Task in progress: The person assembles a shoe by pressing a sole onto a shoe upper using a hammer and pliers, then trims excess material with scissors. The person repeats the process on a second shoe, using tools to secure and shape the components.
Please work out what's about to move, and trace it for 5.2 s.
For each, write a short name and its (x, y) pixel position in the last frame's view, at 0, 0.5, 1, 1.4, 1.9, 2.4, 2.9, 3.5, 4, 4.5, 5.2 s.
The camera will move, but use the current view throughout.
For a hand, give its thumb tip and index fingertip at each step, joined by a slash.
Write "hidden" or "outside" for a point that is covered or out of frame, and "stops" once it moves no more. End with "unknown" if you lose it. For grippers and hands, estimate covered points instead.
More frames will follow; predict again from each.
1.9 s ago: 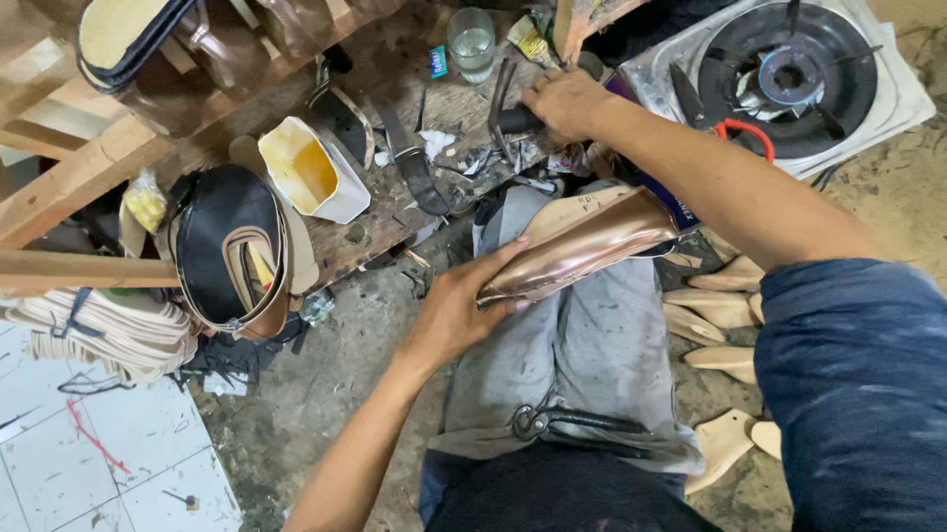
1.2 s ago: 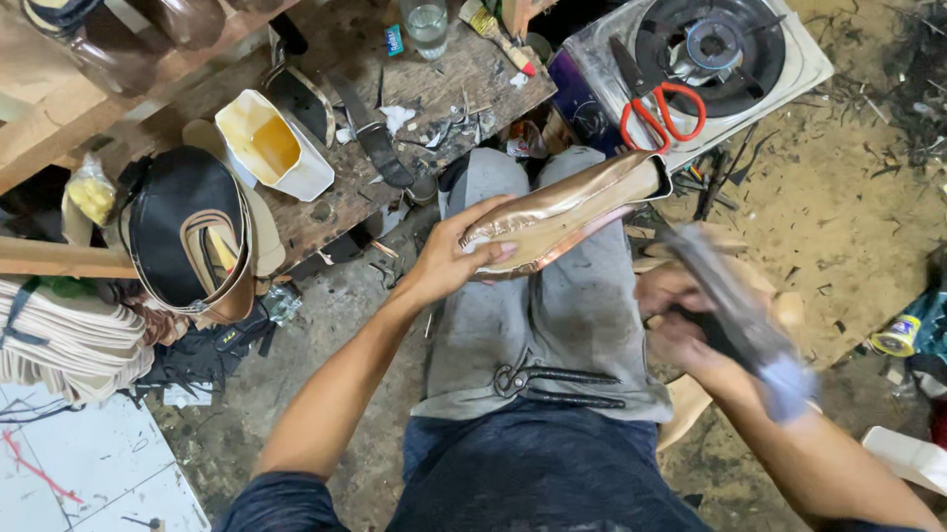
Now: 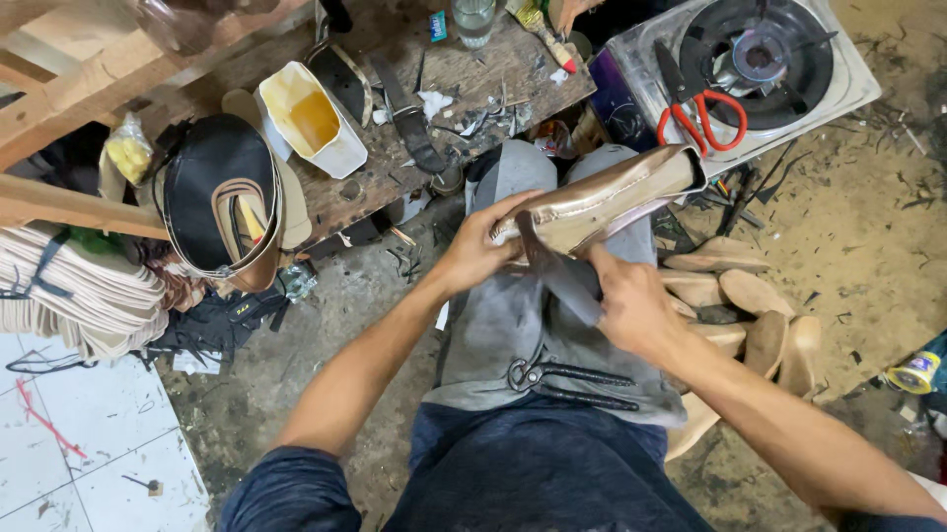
bronze shoe on wooden last: (598, 202) (596, 203) (586, 214) (577, 215) (596, 208) (588, 202) (599, 205) (569, 238) (552, 179) (610, 267) (578, 304)
cobbler's hammer with black handle: (568, 275) (632, 292) (679, 281) (692, 213) (578, 264) (575, 326) (549, 321) (616, 395) stops
left hand: (528, 248)/(547, 189) (533, 247)/(536, 197) (527, 249)/(536, 195) (526, 249)/(535, 196) (524, 250)/(537, 196) (511, 245)/(521, 184) (510, 237)/(528, 180) (510, 211)/(465, 160) (498, 170)/(581, 170) (531, 209)/(564, 206) (571, 147)/(600, 187)
right hand: (581, 296)/(592, 266) (599, 281)/(608, 278) (630, 280)/(642, 271) (676, 248)/(682, 227) (588, 294)/(607, 263) (567, 334)/(575, 307) (565, 349)/(570, 315) (631, 248)/(624, 237) (619, 290)/(621, 268) (590, 344)/(602, 266) (625, 353)/(538, 319)

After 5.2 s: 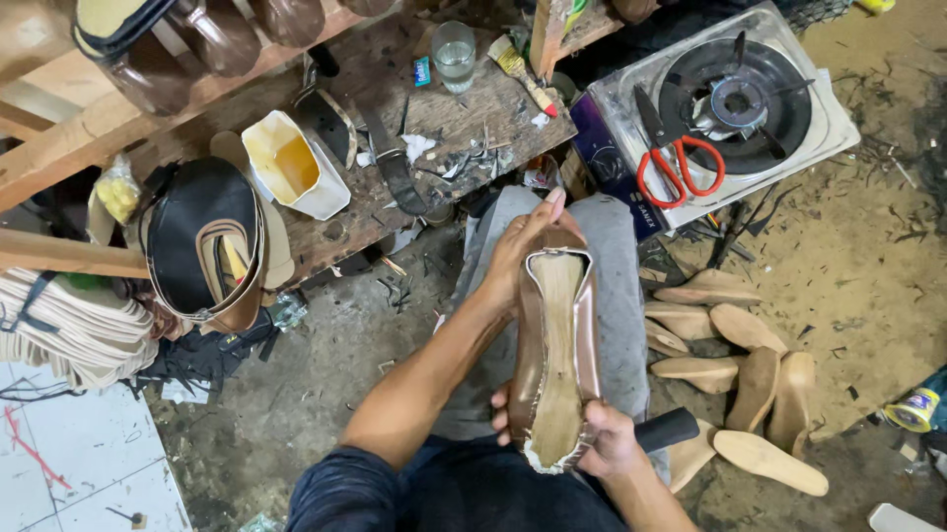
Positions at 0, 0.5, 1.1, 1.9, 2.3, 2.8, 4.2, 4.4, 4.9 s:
bronze shoe on wooden last: (555, 352) (540, 297) (746, 164) (808, 90) (787, 116) (805, 101) (650, 244) (573, 292) (539, 267)
left hand: (548, 193)/(579, 232) (519, 258)/(540, 240) (532, 300)/(536, 262) (520, 297)/(530, 276) (520, 297)/(530, 276) (520, 295)/(531, 275) (585, 250)/(560, 187) (576, 249)/(548, 189) (557, 225)/(530, 163)
right hand: (598, 407)/(516, 365) (559, 361)/(592, 271) (787, 167)/(720, 161) (820, 144)/(843, 67) (780, 87)/(778, 117) (787, 171)/(865, 79) (721, 274)/(615, 253) (628, 326)/(543, 330) (513, 463)/(516, 435)

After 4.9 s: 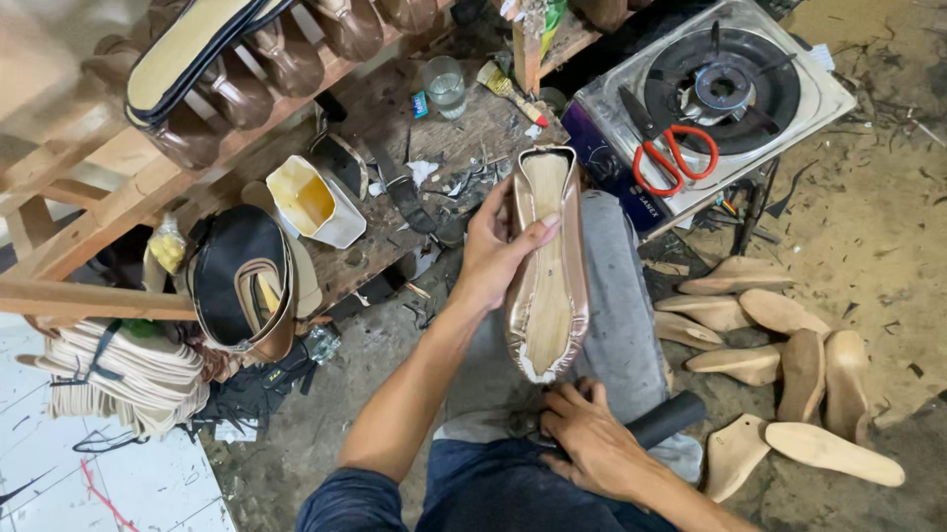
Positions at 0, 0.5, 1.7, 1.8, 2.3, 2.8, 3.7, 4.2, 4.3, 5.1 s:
bronze shoe on wooden last: (546, 266) (536, 282) (550, 272) (565, 275) (566, 241) (552, 251) (557, 295) (545, 300) stops
black metal pincer pliers: (533, 424) (533, 424) (533, 424) (533, 424) (547, 445) (530, 444) (636, 268) (618, 245) stops
left hand: (556, 223)/(525, 170) (560, 284)/(590, 218) (581, 291)/(552, 217) (588, 293)/(564, 224) (573, 275)/(549, 189) (564, 269)/(564, 184) (572, 242)/(589, 208) (573, 235)/(583, 199) (576, 237)/(587, 201) (585, 238)/(601, 212)
right hand: (547, 466)/(547, 437) (643, 317)/(634, 293) (624, 234)/(635, 205) (647, 287)/(658, 286) (579, 455)/(590, 439) (536, 470)/(530, 445) (654, 325)/(641, 291) (632, 285)/(633, 270) stops

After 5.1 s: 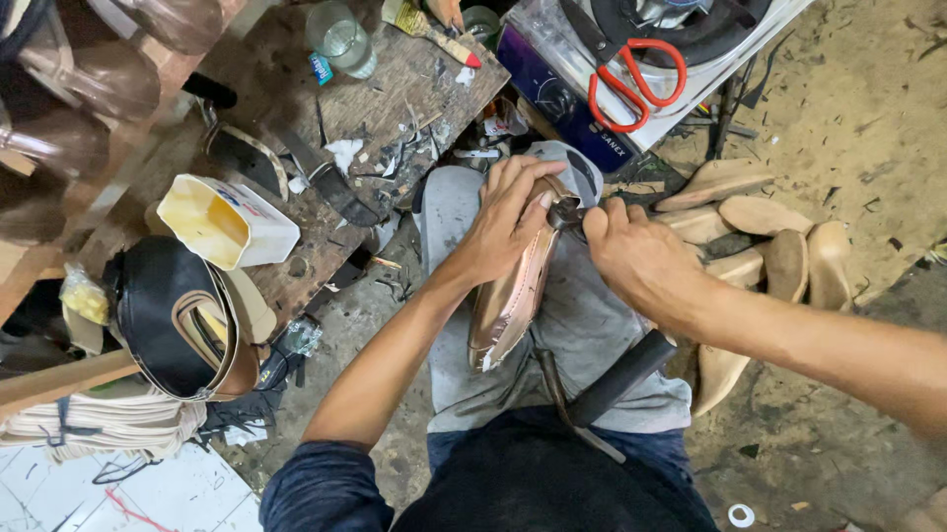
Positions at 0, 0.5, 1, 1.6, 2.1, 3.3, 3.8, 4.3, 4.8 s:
bronze shoe on wooden last: (513, 276) (512, 281) (520, 277) (517, 272) (515, 281) (527, 288) (528, 283) (520, 287) (498, 203)
cobbler's hammer with black handle: (599, 396) (599, 396) (621, 393) (653, 363) (643, 286) (592, 296) (719, 396) (613, 293) (616, 464)
black metal pincer pliers: (584, 217) (590, 217) (522, 430) (530, 410) stops
left hand: (545, 201)/(560, 167) (543, 201)/(553, 173) (549, 202)/(547, 159) (545, 249)/(535, 176) (544, 260)/(537, 184) (558, 262)/(537, 186) (550, 262)/(534, 188) (545, 258)/(528, 184) (523, 234)/(450, 147)
right hand: (608, 242)/(609, 226) (581, 249)/(601, 230) (557, 441)/(544, 402) (687, 380)/(678, 344) (614, 305)/(633, 281) (622, 301)/(638, 272) (650, 315)/(636, 297) (592, 289)/(605, 282) (587, 385)/(591, 368)

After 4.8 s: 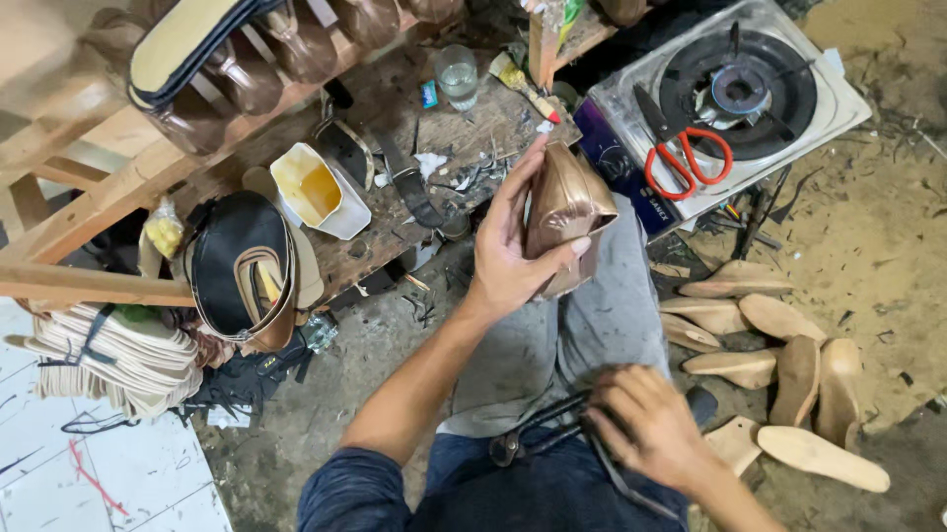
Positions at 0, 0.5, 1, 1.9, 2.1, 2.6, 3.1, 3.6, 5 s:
bronze shoe on wooden last: (565, 216) (544, 217) (551, 250) (529, 261) (528, 263) (524, 261) (519, 263) stops
black metal pincer pliers: (539, 432) (539, 418) (591, 318) (552, 317) (550, 318) (536, 318) (530, 324) (534, 334) (525, 333)
left hand: (579, 248)/(539, 160) (546, 252)/(544, 182) (548, 271)/(571, 234) (502, 288)/(521, 241) (494, 296)/(517, 247) (499, 289)/(504, 243) (496, 298)/(496, 253) (482, 311)/(497, 262) (493, 305)/(488, 265)
right hand: (597, 420)/(604, 403) (545, 450)/(540, 420) (596, 356)/(596, 325) (572, 343)/(562, 320) (546, 347)/(547, 325) (552, 333)/(546, 309) (552, 344)/(541, 319) (529, 350)/(537, 332) (544, 350)/(536, 332)

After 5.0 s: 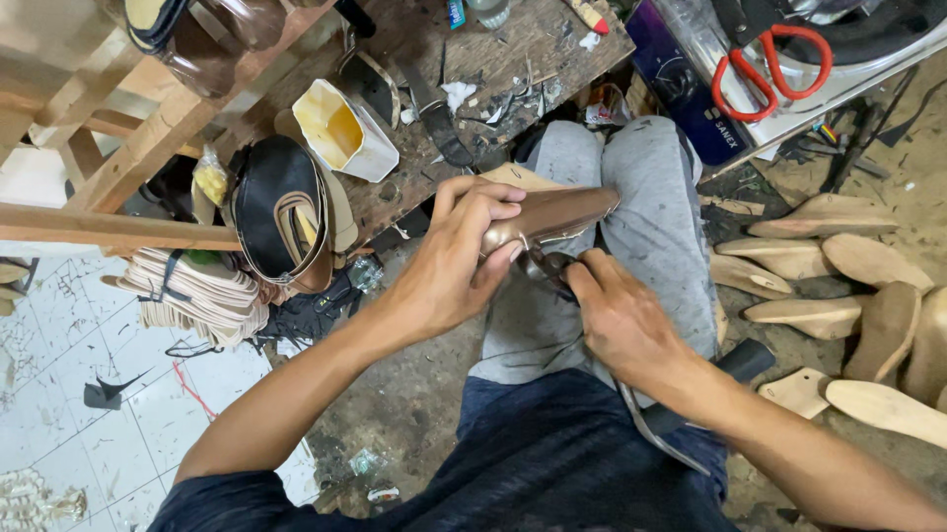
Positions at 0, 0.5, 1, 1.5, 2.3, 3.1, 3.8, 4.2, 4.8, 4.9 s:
bronze shoe on wooden last: (542, 211) (550, 207) (541, 214) (539, 213) (577, 199) (621, 183) (629, 182) stops
cobbler's hammer with black handle: (666, 418) (666, 418) (666, 418) (666, 418) (673, 414) (610, 226) (631, 294) (633, 300) (682, 279) (607, 233)
black metal pincer pliers: (559, 278) (572, 294) (554, 288) (549, 288) (561, 348) stops
left hand: (518, 251)/(511, 207) (520, 260)/(538, 199) (512, 255)/(517, 208) (504, 258)/(515, 199) (464, 204)/(481, 182) (576, 220)/(533, 164) stops
right hand: (577, 297)/(569, 277) (562, 320)/(558, 290) (553, 303)/(557, 280) (540, 306)/(548, 288) (721, 396)/(693, 359) (606, 263)/(620, 242) (611, 280)/(616, 251) (603, 280)/(607, 263) (636, 265)/(641, 234) (617, 268)/(632, 246)

